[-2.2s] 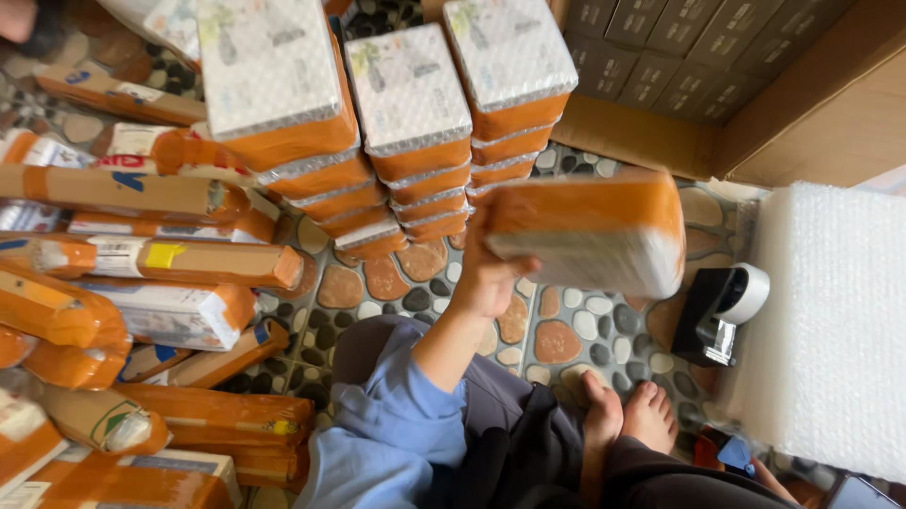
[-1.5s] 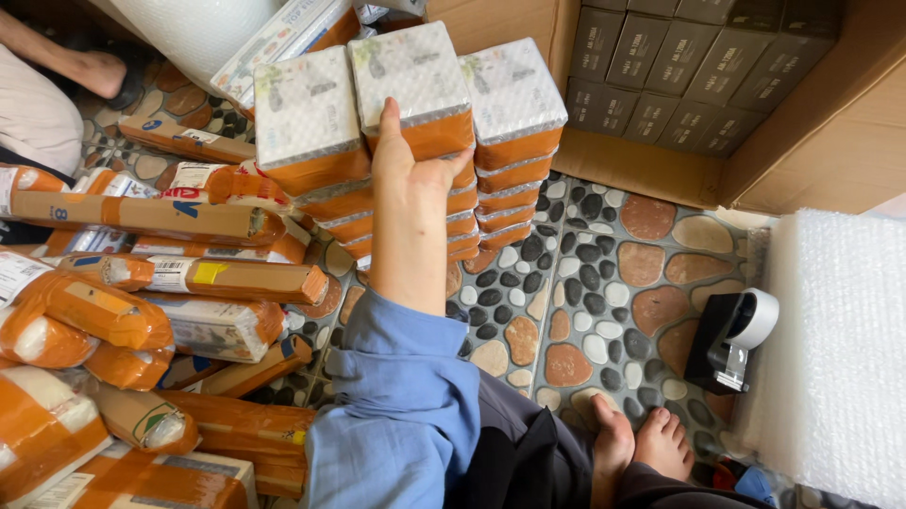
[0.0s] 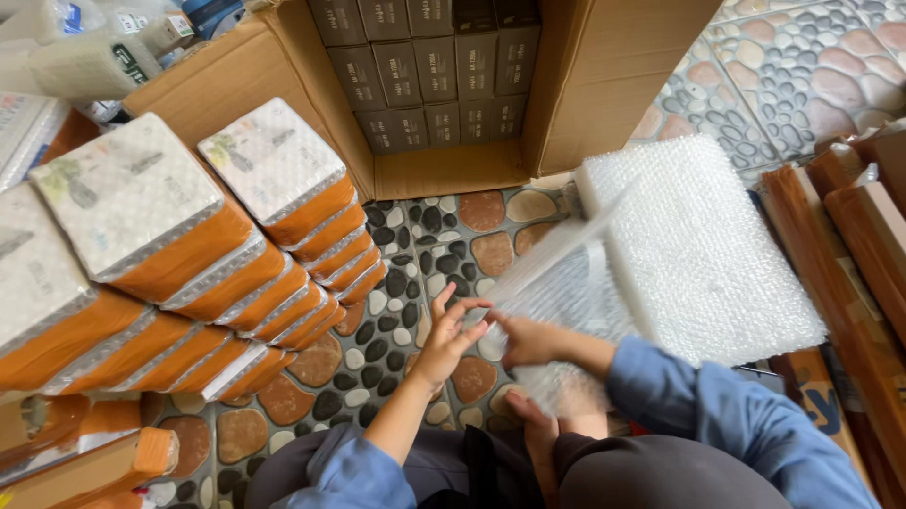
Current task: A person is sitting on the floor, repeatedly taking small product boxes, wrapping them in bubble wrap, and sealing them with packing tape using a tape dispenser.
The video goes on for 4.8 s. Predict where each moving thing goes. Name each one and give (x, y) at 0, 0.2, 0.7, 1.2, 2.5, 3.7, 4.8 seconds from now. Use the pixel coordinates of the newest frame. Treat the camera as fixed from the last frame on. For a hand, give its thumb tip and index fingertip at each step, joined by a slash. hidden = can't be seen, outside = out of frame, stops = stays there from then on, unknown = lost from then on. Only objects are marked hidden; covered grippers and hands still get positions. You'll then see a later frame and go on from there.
clear bubble wrap sheet: (563, 304) (512, 332) (497, 338) (490, 327) (486, 334) (486, 334) (492, 324)
small white and grey product box: (515, 59) (515, 59) (515, 59) (504, 59) (472, 269) (466, 271) (475, 286)
left hand: (485, 332)/(488, 316) (476, 333)/(471, 301) (455, 337)/(445, 304) (456, 335)/(447, 304) (483, 318)/(440, 283) (475, 321)/(446, 287) (492, 415)/(493, 419)
right hand: (509, 372)/(488, 339) (470, 413)/(449, 377) (495, 357)/(487, 326) (514, 74)/(503, 13) (517, 246)/(518, 259) (501, 306)/(515, 285) (525, 413)/(529, 412)

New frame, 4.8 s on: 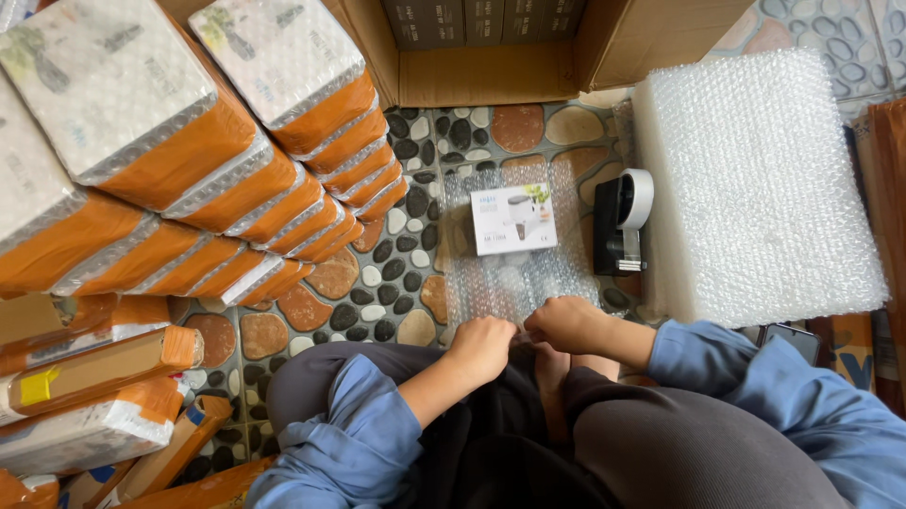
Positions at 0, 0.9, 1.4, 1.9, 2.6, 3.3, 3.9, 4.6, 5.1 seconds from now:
clear bubble wrap sheet: (517, 254) (517, 261) (530, 252) (526, 240) (539, 223) (518, 227) stops
small white and grey product box: (512, 219) (512, 219) (508, 225) (515, 224) (528, 236) (528, 231) (533, 227) (513, 224) (494, 234)
left hand: (506, 345)/(507, 349) (502, 224)/(508, 228) (503, 229)/(504, 226) (507, 210)/(503, 211) (515, 234)/(517, 215) (520, 251)/(525, 238) (519, 252)/(532, 242) (522, 257)/(514, 241) (463, 251)/(452, 235)
right hand: (540, 346)/(544, 346) (514, 232)/(515, 222) (492, 255)/(500, 236) (485, 248)/(501, 227) (514, 231)/(530, 217) (637, 264)/(646, 253) (606, 284)/(608, 288) (524, 253)/(556, 254) (494, 283)/(479, 217)

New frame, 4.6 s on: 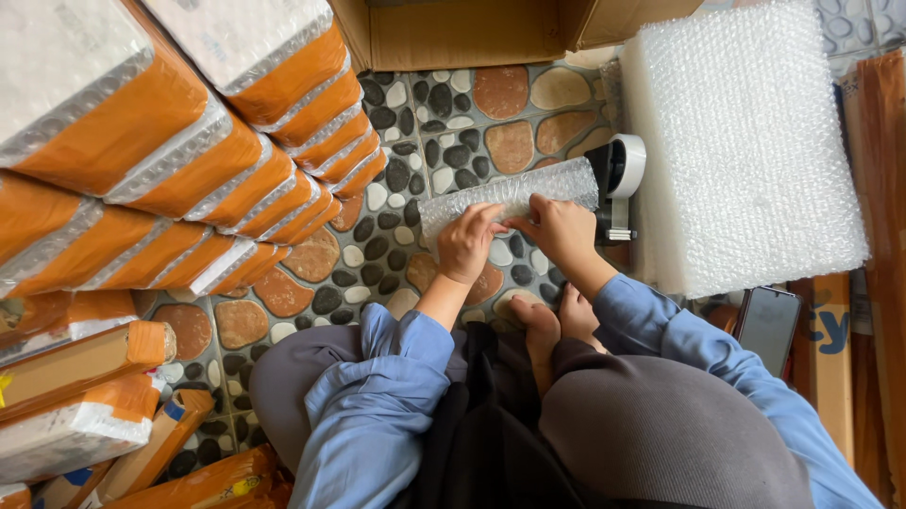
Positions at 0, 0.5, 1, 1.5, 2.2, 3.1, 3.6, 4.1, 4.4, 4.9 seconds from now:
clear bubble wrap sheet: (508, 198) (506, 201) (505, 206) (513, 229) (517, 239) (515, 239) (511, 233) (513, 233) (512, 234) (532, 214)
small white and grey product box: (508, 199) (504, 202) (505, 216) (512, 233) (516, 242) (514, 242) (511, 236) (513, 235) (512, 235) (531, 228)
left hand: (508, 233)/(499, 216) (446, 229)/(433, 212) (503, 258)/(483, 219) (512, 242)/(503, 233) (503, 248)/(525, 236) (526, 259)/(525, 247) (521, 264)/(523, 255) (524, 269)/(517, 252) (522, 258)/(511, 232) (531, 283)/(497, 233)
right hand: (510, 228)/(543, 228) (479, 261)/(462, 191) (530, 240)/(532, 190) (525, 233)/(538, 215) (530, 241)/(531, 244) (622, 242)/(621, 252) (531, 249)/(534, 256) (525, 261)/(552, 267) (537, 269)/(551, 277) (566, 253)/(569, 225)

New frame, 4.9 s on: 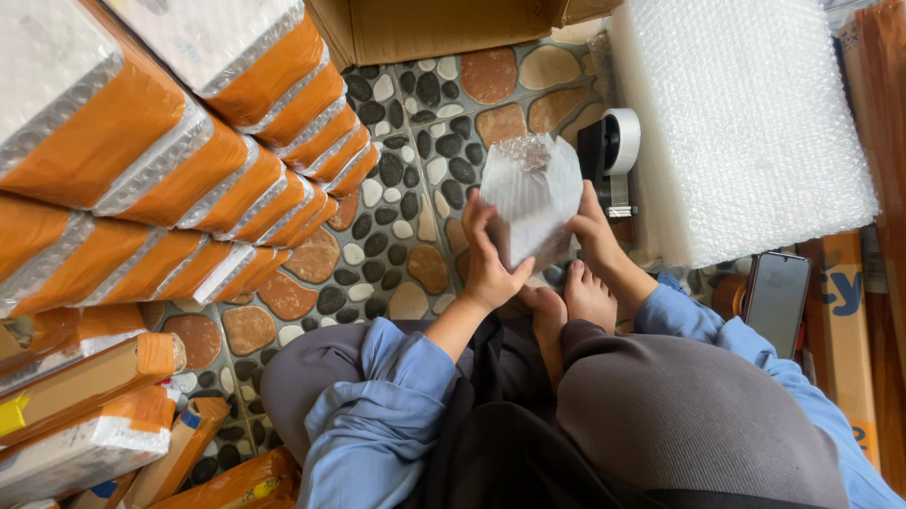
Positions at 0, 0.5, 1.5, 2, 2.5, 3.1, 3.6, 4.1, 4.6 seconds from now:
clear bubble wrap sheet: (529, 195) (522, 200) (518, 192) (511, 206) (515, 224) (516, 221) (518, 225) (517, 224) (510, 220)
small white and grey product box: (529, 209) (522, 206) (521, 199) (511, 213) (515, 227) (516, 222) (518, 225) (517, 224) (510, 221)
left hand: (534, 264)/(495, 217) (518, 258)/(507, 224) (521, 251)/(506, 218) (512, 228)/(504, 225) (515, 236)/(510, 221) (523, 253)/(529, 214) (533, 257)/(530, 239) (531, 257)/(529, 241) (528, 251)/(521, 261)
right hand: (567, 231)/(568, 204) (540, 257)/(552, 186) (542, 234)/(547, 183) (528, 222)/(539, 218) (525, 227)/(524, 211) (527, 239)/(533, 243) (626, 203)/(630, 200) (596, 238)/(595, 246) (519, 238)/(541, 253)

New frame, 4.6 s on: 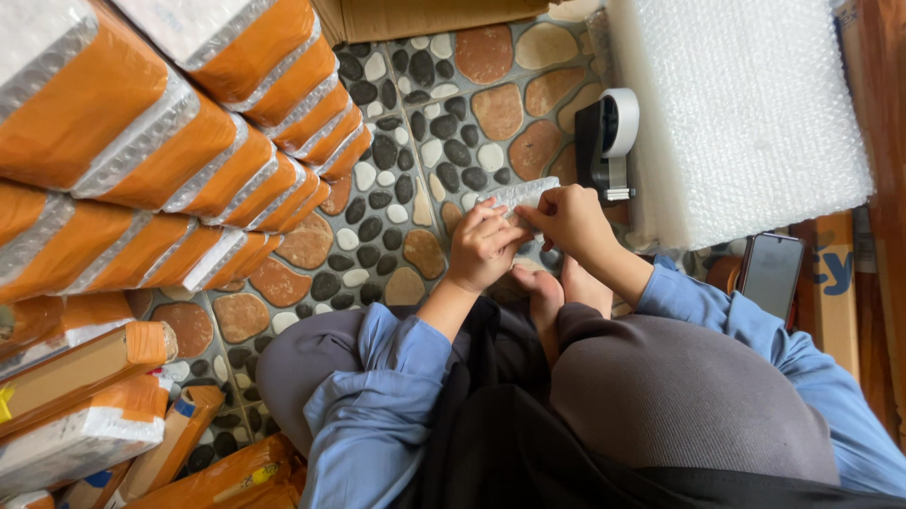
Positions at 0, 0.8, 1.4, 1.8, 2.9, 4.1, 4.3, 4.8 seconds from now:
orange and blue handheld tape dispenser: (647, 290) (649, 280) (649, 251) (579, 222) (543, 230) (519, 215) stops
clear bubble wrap sheet: (512, 201) (521, 206) (534, 216) (515, 199) (466, 192) (445, 181) (459, 197) (433, 188)
small white and grey product box: (512, 202) (521, 206) (534, 216) (515, 199) (466, 192) (445, 181) (459, 197) (433, 188)
left hand: (531, 233)/(524, 243) (536, 239)/(519, 216) (533, 253)/(530, 187) (539, 270)/(568, 177) (447, 227)/(448, 160) (475, 230)/(496, 186) (460, 232)/(472, 184) (489, 248)/(508, 194)
right hand: (521, 219)/(543, 234) (616, 279)/(618, 261) (642, 301)/(649, 220) (598, 268)/(557, 211) (556, 277)/(523, 218) (542, 262)/(505, 201) stops

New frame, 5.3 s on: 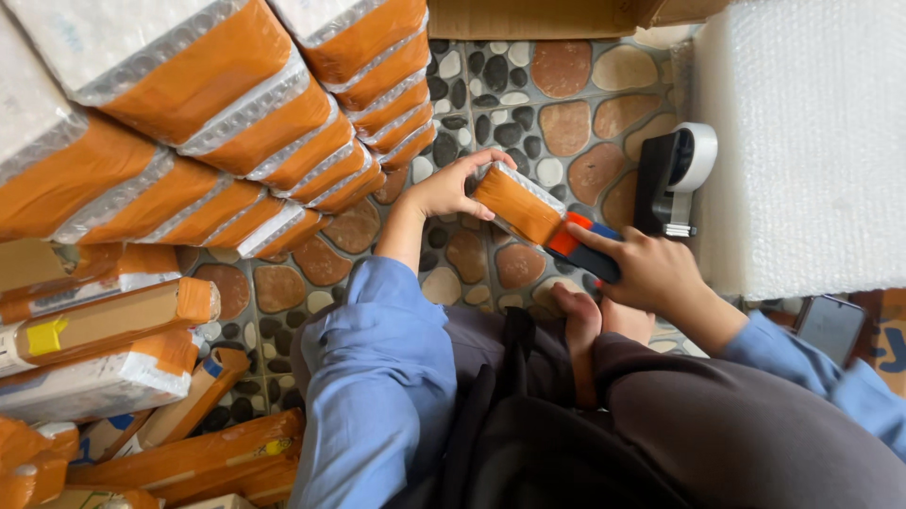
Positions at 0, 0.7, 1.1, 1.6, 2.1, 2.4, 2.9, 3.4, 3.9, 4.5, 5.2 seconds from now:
orange and blue handheld tape dispenser: (586, 247) (699, 313) (720, 332) (720, 332) (720, 332) (720, 332) (720, 332) hidden hidden hidden hidden
clear bubble wrap sheet: (518, 204) (522, 189) outside outside outside outside outside stops
small white and grey product box: (518, 204) (522, 189) outside outside outside outside outside stops
clear bubble wrap sheet: hidden hidden hidden (854, 164) (854, 164) (854, 164) (865, 154) (753, 182) (531, 204) (527, 192) (532, 235)
small white and grey product box: hidden hidden hidden outside outside outside outside outside outside outside (559, 150)
left hand: (496, 227)/(517, 172) (528, 235)/(521, 164) (422, 11)/outside outside/(336, 8) outside/(328, 1) outside (476, 184)/(471, 172) (561, 217)/(578, 202) (481, 207)/(481, 171) (487, 217)/(475, 182) (520, 217)/(486, 152)
right hand: (604, 295)/(574, 237) (708, 346)/(698, 292) (722, 323)/(727, 297) (607, 278)/(612, 276) (605, 286)/(612, 276) (749, 278)/(763, 266) (761, 257)/(768, 245) (608, 278)/(571, 237) (489, 248)/(494, 229) outside (586, 106)/(593, 87)

